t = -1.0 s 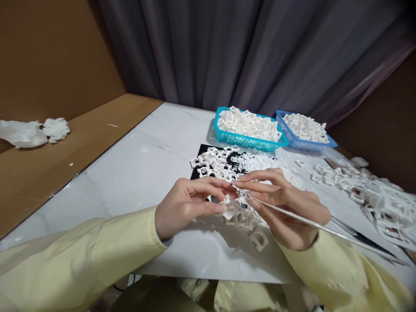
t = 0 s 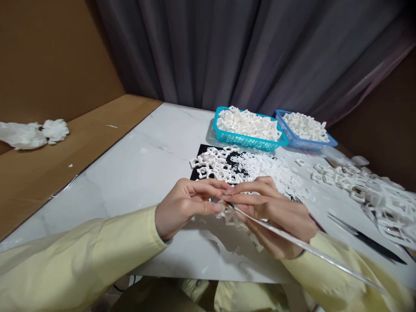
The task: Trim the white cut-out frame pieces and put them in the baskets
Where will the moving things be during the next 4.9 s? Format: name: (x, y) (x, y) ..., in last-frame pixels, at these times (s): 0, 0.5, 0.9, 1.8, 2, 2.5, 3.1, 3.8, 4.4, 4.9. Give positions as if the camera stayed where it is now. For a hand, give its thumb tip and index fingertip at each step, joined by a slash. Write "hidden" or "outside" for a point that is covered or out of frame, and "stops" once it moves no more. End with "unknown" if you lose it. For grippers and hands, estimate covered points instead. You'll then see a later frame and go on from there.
long white-handled craft knife: (287, 236) (289, 227) (273, 242) (270, 146) (278, 100) (255, 164) (261, 199) (271, 205) (269, 207) (273, 218)
white cut-out frame piece: (224, 206) (224, 206) (223, 202) (231, 155) (257, 116) hidden hidden hidden hidden hidden
white cut-out frame piece: hidden hidden hidden hidden hidden (200, 161) (218, 174) (219, 191) (224, 190) (223, 202)
left hand: (226, 209)/(229, 199) (227, 207)/(229, 199) (225, 202)/(228, 199) (217, 175)/(214, 165) (209, 165)/(191, 175) (202, 159)/(186, 179) (215, 172)/(222, 185) (227, 196)/(218, 188) (226, 184)/(223, 190) (231, 192)/(220, 202)
right hand: (242, 213)/(234, 216) (242, 210)/(246, 224) (235, 208)/(230, 212) (238, 150)/(240, 152) (254, 105)/(254, 106) (228, 169)/(230, 171) (235, 188)/(225, 185) (235, 205)/(233, 205) (234, 202)/(232, 203) (238, 207)/(236, 215)

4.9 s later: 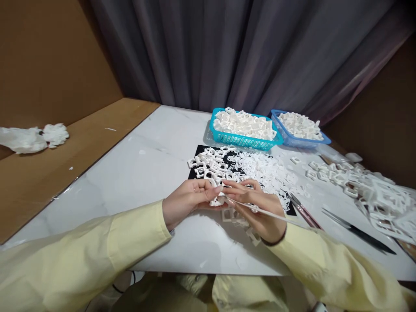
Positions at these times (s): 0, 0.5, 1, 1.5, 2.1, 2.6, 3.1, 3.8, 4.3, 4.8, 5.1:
long white-handled craft knife: (265, 212) (265, 208) (263, 220) (252, 233) (272, 206) (267, 217) (265, 222) (259, 227) (251, 237) (263, 221) (259, 228)
right hand: (233, 203)/(231, 210) (231, 203)/(228, 205) (231, 208)/(228, 211) (232, 204)/(222, 204) (235, 196)/(234, 199) (235, 207)/(236, 212) (233, 206)/(236, 214) (231, 207)/(232, 216) (232, 202)/(222, 204) (234, 209)/(235, 217) (231, 208)/(228, 214)

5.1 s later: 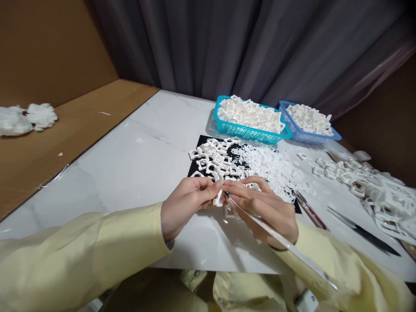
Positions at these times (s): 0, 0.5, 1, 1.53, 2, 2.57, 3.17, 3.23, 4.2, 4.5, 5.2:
long white-handled craft knife: (269, 230) (252, 247) (280, 212) (275, 219) (282, 219) (276, 222) (281, 222) (281, 222) (284, 204) (283, 210) (280, 226)
left hand: (226, 180)/(219, 199) (225, 183)/(222, 197) (228, 180)/(223, 195) (227, 185)/(218, 198) (227, 185)/(219, 196) (227, 185)/(218, 198) (225, 191)/(228, 200) (224, 189)/(228, 198) (229, 187)/(220, 198) stops
right hand: (237, 206)/(234, 212) (237, 210)/(223, 205) (244, 192)/(244, 196) (239, 205)/(241, 212) (242, 203)/(245, 209) (240, 202)/(244, 214) (241, 207)/(247, 217) (241, 207)/(244, 217) (241, 200)/(246, 206) (240, 201)/(241, 205) (242, 201)/(241, 212)

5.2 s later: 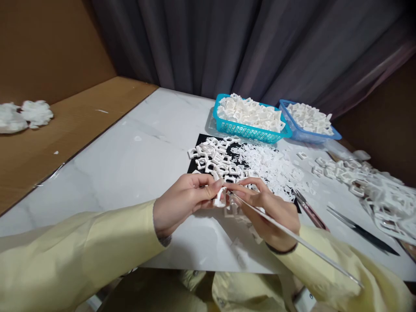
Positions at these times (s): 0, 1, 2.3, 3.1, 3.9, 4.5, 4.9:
long white-handled craft knife: (280, 226) (279, 226) (282, 216) (279, 220) (270, 186) (252, 181) (308, 185)
white cut-out frame piece: (220, 198) (219, 201) (219, 200) (223, 183) (227, 194) stops
left hand: (228, 187)/(220, 199) (227, 188)/(223, 198) (226, 187)/(233, 196) (228, 193)/(218, 183) (226, 194)/(225, 193) (228, 195)/(220, 191) (230, 199)/(222, 196)
right hand: (241, 201)/(240, 212) (238, 209)/(242, 218) (238, 205)/(243, 210) (241, 199)/(242, 208) (238, 190)/(249, 197) (239, 186)/(247, 191) (259, 189)/(270, 195)

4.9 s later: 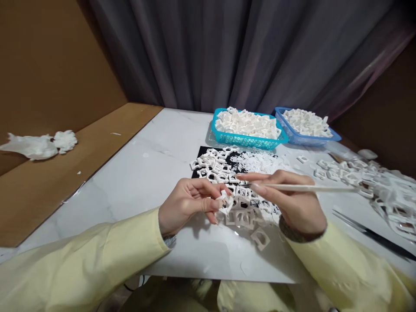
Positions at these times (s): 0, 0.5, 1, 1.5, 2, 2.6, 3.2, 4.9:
long white-handled craft knife: (292, 188) (287, 224) (277, 233) (291, 226) (287, 232) (283, 232) (277, 236) outside
white cut-out frame piece: (225, 202) (225, 209) (230, 215) (227, 211) (227, 211) (226, 210) (225, 210) (260, 109)
left hand: (225, 205)/(219, 203) (228, 207)/(221, 202) (232, 214)/(225, 211) (229, 210)/(223, 205) (229, 208)/(223, 204) (229, 207)/(222, 202) (229, 206)/(222, 204) (269, 112)/(267, 106)
right hand: (251, 194)/(261, 199) (242, 214)/(246, 225) (241, 208)/(239, 217) (244, 216)/(243, 218) (243, 214)/(247, 225) (241, 216)/(242, 224) (241, 217)/(238, 224) (382, 208)/(386, 204)

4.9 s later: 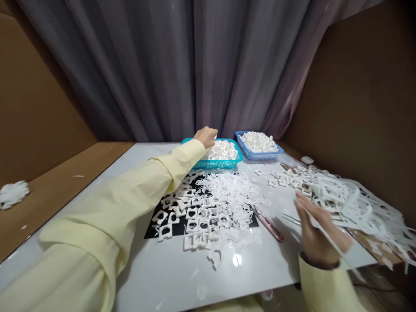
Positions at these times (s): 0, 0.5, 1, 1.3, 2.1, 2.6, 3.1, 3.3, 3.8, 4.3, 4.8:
long white-handled craft knife: (325, 233) (328, 231) (326, 229) (325, 226) (330, 234) (278, 242) (269, 246) (271, 249) (272, 251) stops
white cut-out frame piece: hidden hidden hidden (216, 199) (224, 208) (230, 220) (232, 216) (235, 216) (233, 220) (230, 217) (230, 218)
left hand: (220, 140)/(219, 136) (215, 149)/(215, 149) (214, 196)/(214, 198) (217, 199)/(217, 199) (223, 208)/(230, 211) (233, 225)/(237, 235) (236, 216)/(240, 218) (240, 214)/(232, 210) (241, 211)/(234, 215) (238, 210)/(226, 213) (238, 210)/(226, 217)
right hand: (298, 206)/(299, 202) (303, 204)/(304, 202) (300, 204)/(300, 202) (300, 205)/(300, 204) (300, 211)/(300, 210) (245, 232)/(240, 230) (245, 227)/(240, 227) (247, 228)/(240, 227) (247, 230)/(239, 224) (245, 230)/(240, 227) (244, 232)/(241, 229)

